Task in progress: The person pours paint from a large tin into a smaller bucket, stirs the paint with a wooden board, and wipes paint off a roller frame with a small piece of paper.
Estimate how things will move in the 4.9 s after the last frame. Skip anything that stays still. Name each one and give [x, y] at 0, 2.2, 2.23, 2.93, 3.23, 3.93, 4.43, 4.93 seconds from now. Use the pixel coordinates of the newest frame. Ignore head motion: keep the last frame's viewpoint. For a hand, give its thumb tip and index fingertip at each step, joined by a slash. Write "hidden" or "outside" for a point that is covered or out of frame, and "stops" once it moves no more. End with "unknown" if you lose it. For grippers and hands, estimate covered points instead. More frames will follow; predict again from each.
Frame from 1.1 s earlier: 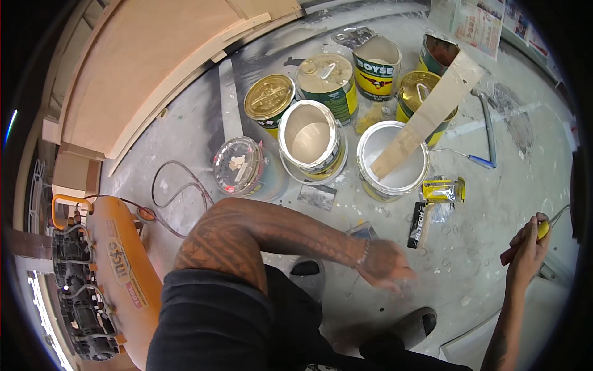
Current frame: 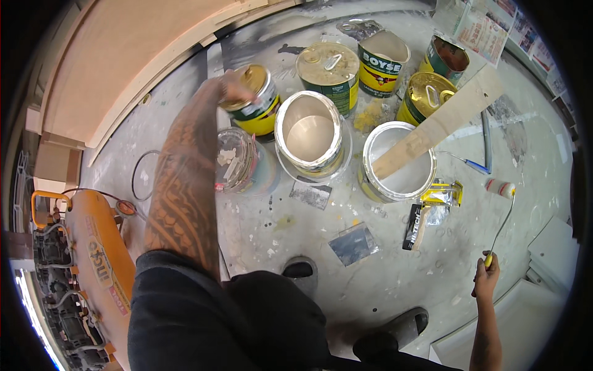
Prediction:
small paint roller with yellow and red handle: [500, 230] [488, 235] [487, 234] [485, 231] [477, 239] [479, 239] [481, 229] [481, 264]
gold paint tin lid: [243, 86] [237, 88] [234, 88] [237, 85] [243, 88] [230, 89] stops
blue-grey square scraper sheet: [353, 244] [353, 244] [353, 244] [353, 244] [353, 244] [358, 245] [353, 253] [429, 271]
left hand: [255, 97]/[248, 72] [263, 85]/[248, 80] [263, 84]/[250, 81] [254, 75]/[247, 72] [264, 86]/[250, 76] [340, 243]/[353, 220] [347, 258]/[349, 233] [422, 275]/[409, 264]
right hand: [481, 258]/[484, 251] [473, 266]/[476, 258] [473, 266]/[476, 258] [473, 263]/[475, 255] [469, 267]/[472, 258] [470, 269]/[474, 261] [470, 253]/[472, 248] [469, 277]/[466, 275]

